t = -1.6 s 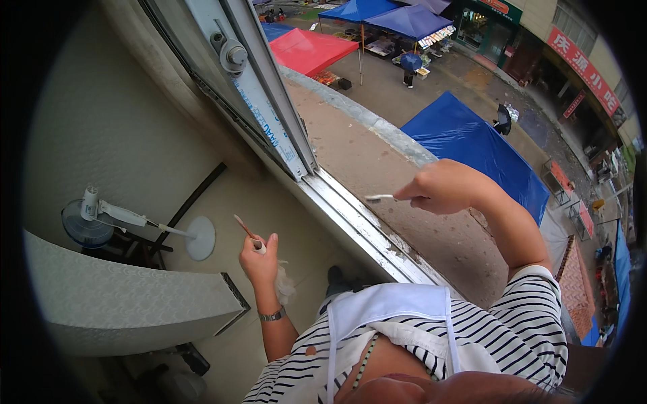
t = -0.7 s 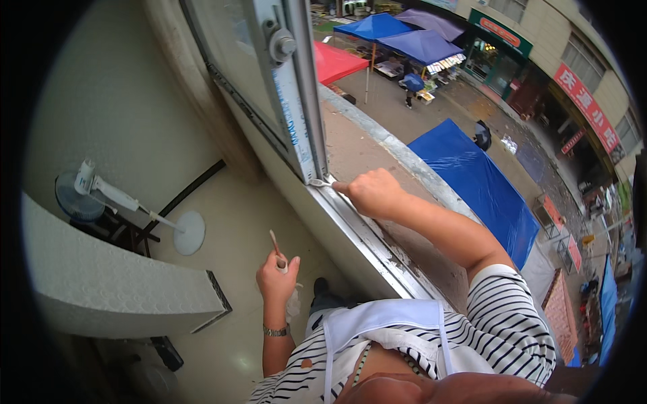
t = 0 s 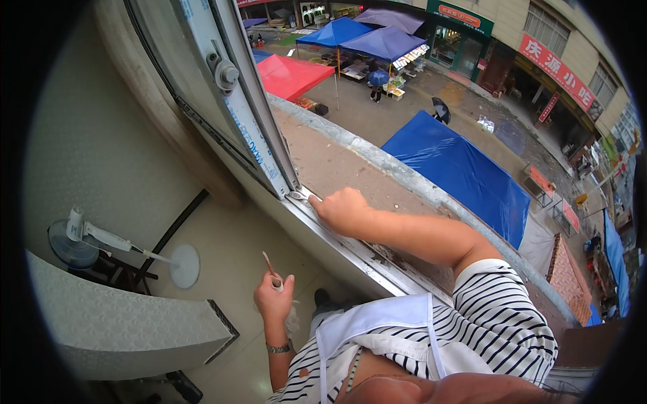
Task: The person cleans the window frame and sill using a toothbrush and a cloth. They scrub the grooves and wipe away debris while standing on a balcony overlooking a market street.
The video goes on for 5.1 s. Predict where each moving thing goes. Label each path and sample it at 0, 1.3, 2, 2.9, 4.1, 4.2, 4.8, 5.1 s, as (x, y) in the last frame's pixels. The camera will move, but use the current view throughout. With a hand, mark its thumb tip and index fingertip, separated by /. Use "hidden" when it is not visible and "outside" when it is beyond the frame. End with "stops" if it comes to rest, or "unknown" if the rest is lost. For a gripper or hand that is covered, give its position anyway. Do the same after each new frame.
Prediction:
white toothbrush: (304, 198) (399, 256) (378, 255) (386, 272) (401, 254) (407, 251) (373, 236) (385, 235)
brown wooden chopstick: (270, 267) (287, 266) (286, 275) (301, 256) (305, 268) (310, 264) (300, 271) (307, 254)
curled paper scoop: (277, 283) (291, 282) (290, 292) (301, 277) (305, 286) (308, 282) (300, 290) (305, 275)
crumpled beige cloth: (292, 317) (299, 317) hidden hidden hidden hidden (306, 321) hidden
left hand: (291, 277)/(279, 282) (305, 280)/(292, 282) (304, 291)/(291, 293) (317, 277)/(304, 278) (320, 285)/(306, 286) (321, 282)/(307, 282) (313, 287)/(301, 288) (318, 274)/(305, 274)
right hand: (328, 210)/(316, 199) (426, 254)/(408, 252) (401, 256)/(382, 252) (414, 278)/(393, 269) (434, 263)/(413, 253) (436, 259)/(416, 249) (403, 248)/(387, 240) (420, 244)/(400, 237)

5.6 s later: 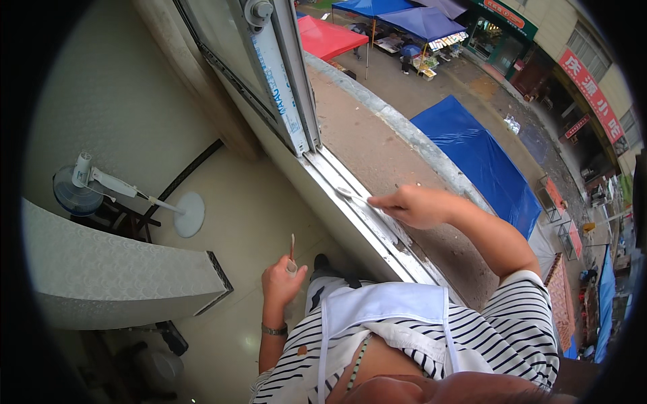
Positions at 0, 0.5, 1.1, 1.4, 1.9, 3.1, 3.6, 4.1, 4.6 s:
white toothbrush: (359, 199) (349, 169) (383, 228) (433, 246) (442, 240) (480, 288) (394, 238) (404, 210) (415, 210)
brown wooden chopstick: (292, 248) (315, 229) (299, 250) (331, 233) (412, 263) (512, 295) (509, 284) stops
curled paper scoop: (291, 268) (309, 250) (298, 268) (319, 250) (382, 263) (363, 215) (388, 242) (381, 230) (371, 215)
crumpled beige cloth: hidden hidden hidden (280, 246) (320, 217) (309, 168) (330, 184) (323, 182) (312, 164)
left hand: (306, 266)/(293, 266) (322, 250)/(308, 249) (312, 270)/(298, 269) (336, 253)/(322, 249) (383, 263)/(379, 252) (366, 226)/(363, 205) (381, 241)/(385, 225) (371, 234)/(398, 212) (349, 220)/(351, 214)
right hand: (389, 211)/(372, 203) (375, 185)/(358, 173) (420, 244)/(399, 229) (453, 282)/(449, 251) (412, 279)/(422, 259) (477, 310)/(489, 301) (388, 255)/(407, 232) (393, 229)/(392, 237) (395, 228)/(394, 235)

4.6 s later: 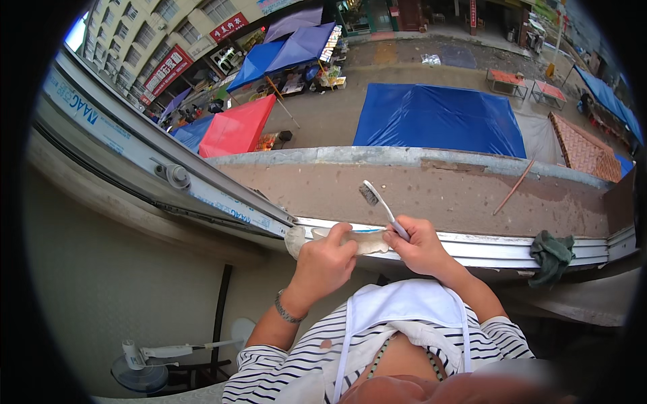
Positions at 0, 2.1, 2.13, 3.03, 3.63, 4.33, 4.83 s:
white toothbrush: (388, 211) (424, 195) (419, 196) (434, 237) (467, 245) (463, 240) (460, 240)
curled paper scoop: (362, 241) (327, 242) (326, 241) (336, 243) (365, 229) (374, 226) (377, 225)
crumpled beige cloth: (295, 242) (313, 271) (314, 271) (319, 269) (299, 228) (317, 224) (324, 221)
left hand: (351, 257)/(348, 253) (307, 253)/(310, 248) (307, 253)/(309, 248) (319, 255)/(320, 251) (347, 241)/(347, 239) (359, 239)/(385, 233) (365, 240)/(392, 233)
right hand: (385, 236)/(390, 241) (436, 220)/(431, 200) (434, 220)/(426, 201) (461, 247)/(448, 239) (485, 259)/(478, 249) (485, 256)/(476, 244) (482, 254)/(473, 243)

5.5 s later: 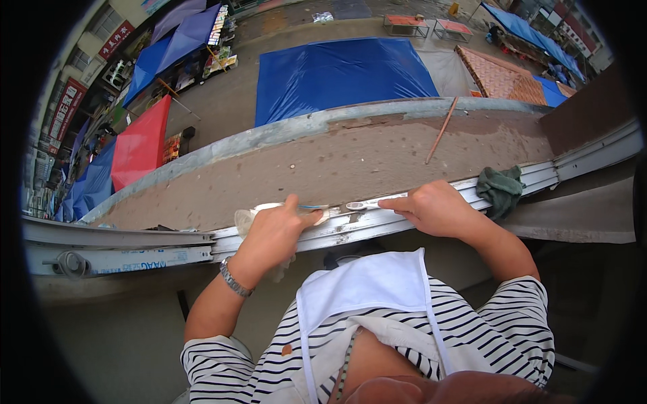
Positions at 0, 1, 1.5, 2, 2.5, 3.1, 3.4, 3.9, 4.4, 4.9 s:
white toothbrush: (370, 205) (332, 211) (357, 208) (384, 202) (334, 210) (304, 218) (357, 206) (290, 213) (311, 215) (328, 208)
curled paper scoop: (305, 211) (301, 211) (305, 211) (289, 216) (288, 216) (274, 217) (272, 219) (256, 222) stops
crumpled beige cloth: (245, 222) (248, 220) (249, 220) (234, 225) (234, 226) (224, 229) (219, 229) (246, 266) stops
left hand: (294, 230)/(320, 216) (293, 229)/(306, 222) (294, 228)/(306, 222) (277, 232)/(288, 225) (278, 232)/(289, 226) (267, 234)/(280, 227) (261, 233)/(275, 226) (247, 236)/(259, 231) (246, 237)/(255, 232) (246, 234)/(259, 228)
right hand: (399, 212)/(382, 204) (369, 219)/(353, 210) (396, 215)/(376, 204) (416, 207)/(399, 199) (372, 212)/(354, 206) (351, 222)/(326, 214) (395, 209)/(372, 200) (336, 219)/(308, 210) (353, 219)/(326, 212) (363, 215)/(342, 207)

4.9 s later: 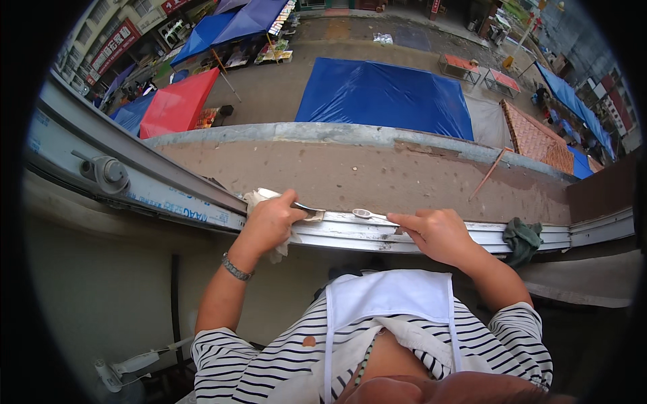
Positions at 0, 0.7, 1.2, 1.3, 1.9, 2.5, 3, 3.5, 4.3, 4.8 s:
white toothbrush: (378, 216) (300, 211) (404, 221) (414, 221) (474, 227) (401, 221) (410, 221) (439, 224) (449, 200) (470, 200)
curled paper scoop: (301, 210) (283, 201) (314, 203) (334, 209) (357, 213) (357, 214) (354, 214) (355, 213) (353, 211) (342, 193)
crumpled beige cloth: (279, 248) (276, 253) (291, 253) (303, 254) (304, 207) (303, 206) (304, 204) (302, 204) (303, 203) (316, 247)
left hand: (288, 218)/(303, 216) (270, 215)/(283, 205) (298, 215)/(315, 209) (316, 218)/(333, 215) (344, 226)/(357, 223) (344, 227)/(356, 224) (344, 225)/(356, 223) (344, 223)/(355, 221) (343, 220)/(355, 218) (332, 205)/(345, 203)
right hand: (408, 230)/(392, 218) (340, 216)/(316, 213) (442, 227)/(416, 221) (448, 229)/(426, 221) (493, 240)/(484, 231) (433, 233)/(417, 223) (438, 232)/(423, 221) (458, 236)/(447, 225) (463, 220)/(459, 205) (475, 220)/(479, 205)

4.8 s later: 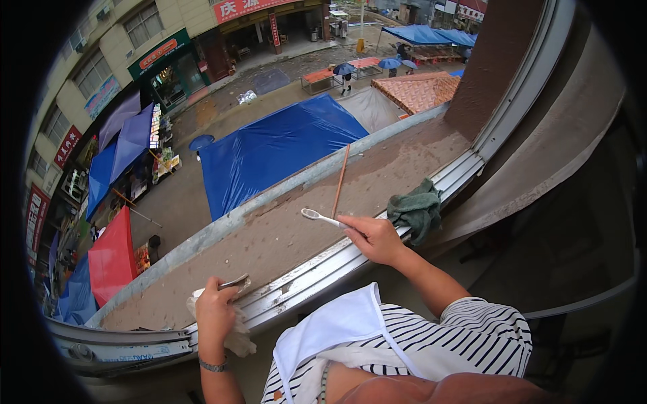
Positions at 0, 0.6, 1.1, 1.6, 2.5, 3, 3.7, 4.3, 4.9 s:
white toothbrush: (330, 220) (337, 218) (344, 219) (351, 219) stops
curled paper scoop: (229, 285) (219, 272) (212, 258) (211, 252) (210, 247) (206, 245) (203, 242) (203, 239) (203, 235)
crumpled beige cloth: (239, 335) (232, 327) (222, 316) (219, 305) (217, 304) (215, 301) (213, 298) (210, 295) (210, 292)
left hand: (228, 299)/(236, 291) (219, 284)/(225, 277) (212, 270)/(216, 264) (213, 262)/(218, 256) (208, 259)/(215, 251) (205, 257)/(211, 250) (202, 254)/(208, 246) (202, 251)/(209, 243) (201, 247)/(208, 239)
right hand: (347, 232)/(342, 217) (352, 232)/(347, 215) (355, 232)/(351, 216) (360, 231)/(355, 217) stops

